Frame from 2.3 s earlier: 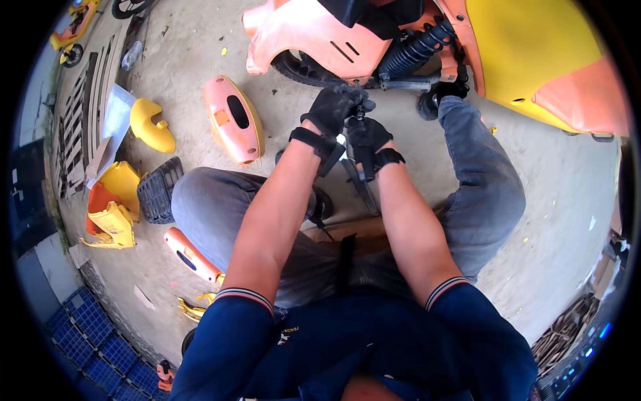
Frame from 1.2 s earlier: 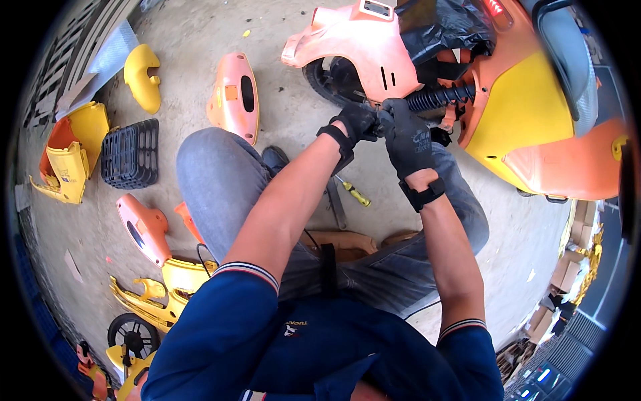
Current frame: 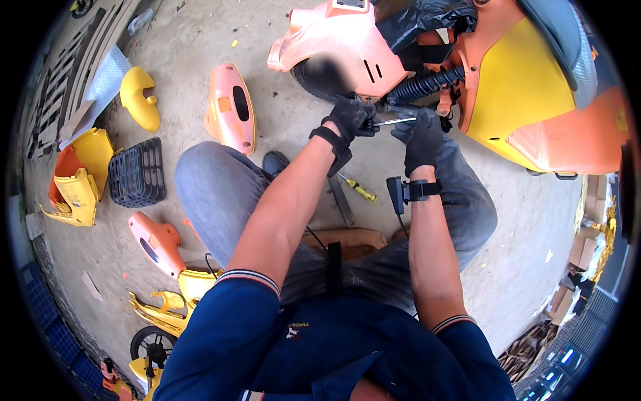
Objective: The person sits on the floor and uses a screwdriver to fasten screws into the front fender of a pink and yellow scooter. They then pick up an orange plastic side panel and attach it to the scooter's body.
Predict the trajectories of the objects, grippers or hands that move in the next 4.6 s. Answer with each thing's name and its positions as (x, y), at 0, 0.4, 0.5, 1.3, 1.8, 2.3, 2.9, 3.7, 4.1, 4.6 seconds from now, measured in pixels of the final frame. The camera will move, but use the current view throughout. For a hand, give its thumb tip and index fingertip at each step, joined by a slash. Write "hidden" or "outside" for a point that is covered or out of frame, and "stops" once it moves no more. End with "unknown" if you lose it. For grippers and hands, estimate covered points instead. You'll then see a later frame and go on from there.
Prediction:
metal T-handle screwdriver: (391, 122) (378, 132) (368, 130) (390, 116) (375, 112) (381, 113) (388, 126) (369, 136) (395, 113) (365, 109)
right hand: (423, 111)/(417, 112) (378, 136)/(378, 138) (365, 140)/(365, 141) (424, 105)/(423, 105) (375, 106)/(375, 101) (390, 103)/(389, 104) (416, 123)/(410, 124) (362, 144)/(364, 152) (428, 100)/(427, 100) (359, 107)/(365, 103)

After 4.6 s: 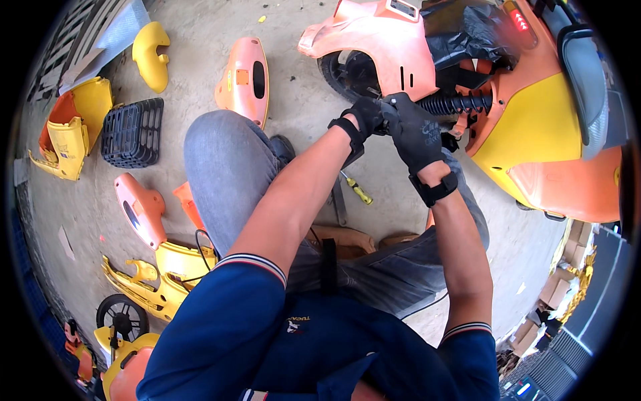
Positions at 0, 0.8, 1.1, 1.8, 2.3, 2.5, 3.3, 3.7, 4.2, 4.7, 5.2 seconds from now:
metal T-handle screwdriver: (387, 113) (397, 117) (402, 119) (385, 136) (381, 142) (415, 139) (406, 154) (401, 155) (400, 156) (398, 154) (395, 152)
left hand: (388, 108)/(390, 111) (392, 106)/(397, 106) (395, 112)/(398, 112) (390, 114)/(392, 116) (389, 113)/(390, 113) (390, 114)/(390, 116) (384, 73)/(383, 69) (383, 73)/(381, 76) (382, 72)/(380, 78) (374, 66)/(373, 72) (379, 68)/(374, 77)
right hand: (388, 110)/(393, 108) (385, 114)/(388, 109) (413, 106)/(414, 109) (377, 146)/(378, 144) (373, 149)/(374, 153) (435, 141)/(430, 140) (402, 147)/(397, 149) (396, 151)/(390, 150) (394, 151)/(389, 152) stops

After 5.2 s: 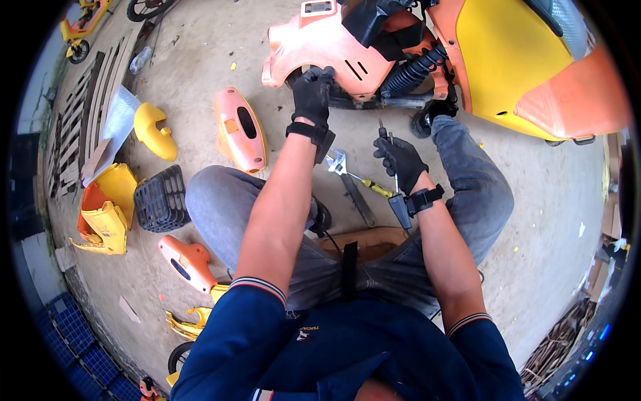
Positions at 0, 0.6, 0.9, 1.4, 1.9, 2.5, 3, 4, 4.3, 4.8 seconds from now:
metal T-handle screwdriver: (387, 140) (378, 131) (374, 126) (367, 114) (369, 115) (364, 131) (368, 130) (369, 122) stops
left hand: (333, 70)/(333, 81) (331, 69)/(334, 80) (331, 73)/(335, 78) (344, 108)/(349, 103) (354, 124)/(366, 108) (358, 115)/(366, 113) (360, 109)/(367, 112) (358, 118)/(364, 111) (354, 108)/(363, 106) (358, 116)/(366, 114)
right hand: (380, 141)/(380, 146) (371, 132)/(371, 139) (366, 130)/(367, 137) (359, 121)/(359, 124) (356, 120)/(367, 119) (364, 121)/(359, 123) (366, 122)/(364, 123) (358, 119)/(363, 118) (363, 121)/(360, 120) (364, 119)/(359, 121)

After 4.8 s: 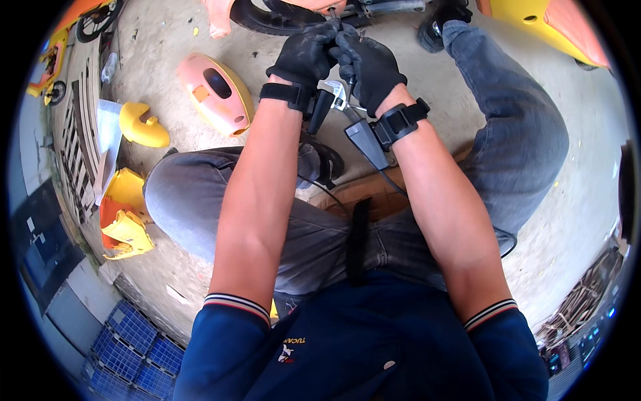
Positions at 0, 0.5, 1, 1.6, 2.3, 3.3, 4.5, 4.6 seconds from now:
metal T-handle screwdriver: (346, 42) (382, 36) (338, 21) (306, 21) (353, 21) (371, 45) (340, 18) (338, 20)
left hand: (337, 36)/(347, 33) (341, 28)/(346, 27) (345, 21)/(350, 18) (346, 23)/(350, 16) (351, 21)/(358, 21) (347, 33)/(353, 32) (348, 20)/(355, 21) (349, 20)/(355, 21)
right hand: (343, 38)/(338, 42) (386, 4)/(382, 7) (315, 11)/(318, 9) (295, 37)/(299, 28) (344, 1)/(351, 6) (385, 40)/(378, 44) (307, 8)/(317, 6) (305, 11)/(315, 8)

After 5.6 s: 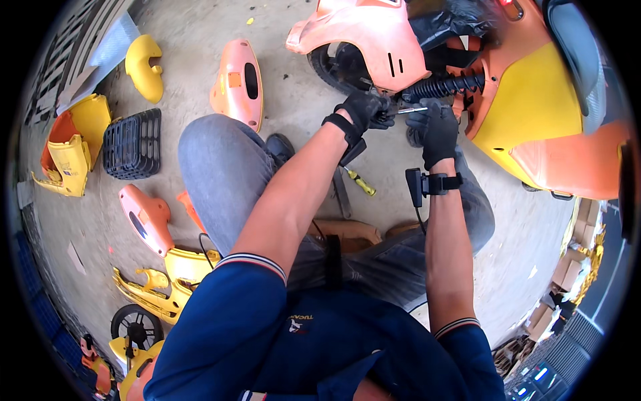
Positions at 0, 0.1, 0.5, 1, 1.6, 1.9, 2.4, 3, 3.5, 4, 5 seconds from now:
metal T-handle screwdriver: (405, 111) (405, 115) (384, 124) (388, 125) (394, 127) (396, 106) (379, 101) (397, 111) (404, 119) (420, 132) (412, 143)
left hand: (388, 101)/(389, 104) (388, 104)/(388, 107) (381, 102)/(380, 98) (382, 101)/(381, 98) (382, 104)/(381, 103) (387, 102)/(386, 106) (385, 96)/(387, 100) (389, 102)/(389, 104) (388, 101)/(387, 104) (380, 115)/(385, 117) (360, 49)/(359, 56)
right hand: (432, 103)/(423, 105) (435, 111)/(428, 111) (395, 124)/(390, 124) (350, 120)/(346, 112) (414, 127)/(410, 130) (417, 99)/(412, 99) (380, 106)/(380, 102) (419, 103)/(413, 103) (434, 117)/(424, 118) (440, 118)/(430, 116) (408, 142)/(404, 149)

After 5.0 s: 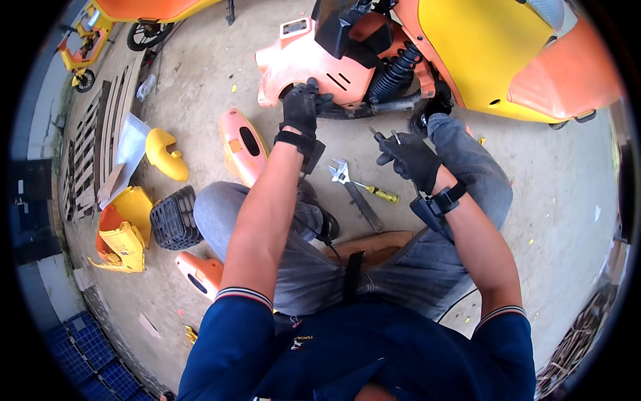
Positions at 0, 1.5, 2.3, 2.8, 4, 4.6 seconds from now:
metal T-handle screwdriver: (389, 141) (376, 143) (373, 143) (385, 135) (431, 143) (440, 129)
left hand: (312, 79)/(317, 85) (291, 85)/(273, 40) (294, 85)/(272, 44) (292, 86)/(269, 45) (427, 143)/(431, 140) (343, 90)/(345, 90)
right hand: (384, 142)/(385, 150) (373, 150)/(377, 156) (370, 151)/(376, 158) (381, 141)/(385, 147) (421, 157)/(426, 150) (439, 139)/(442, 145)

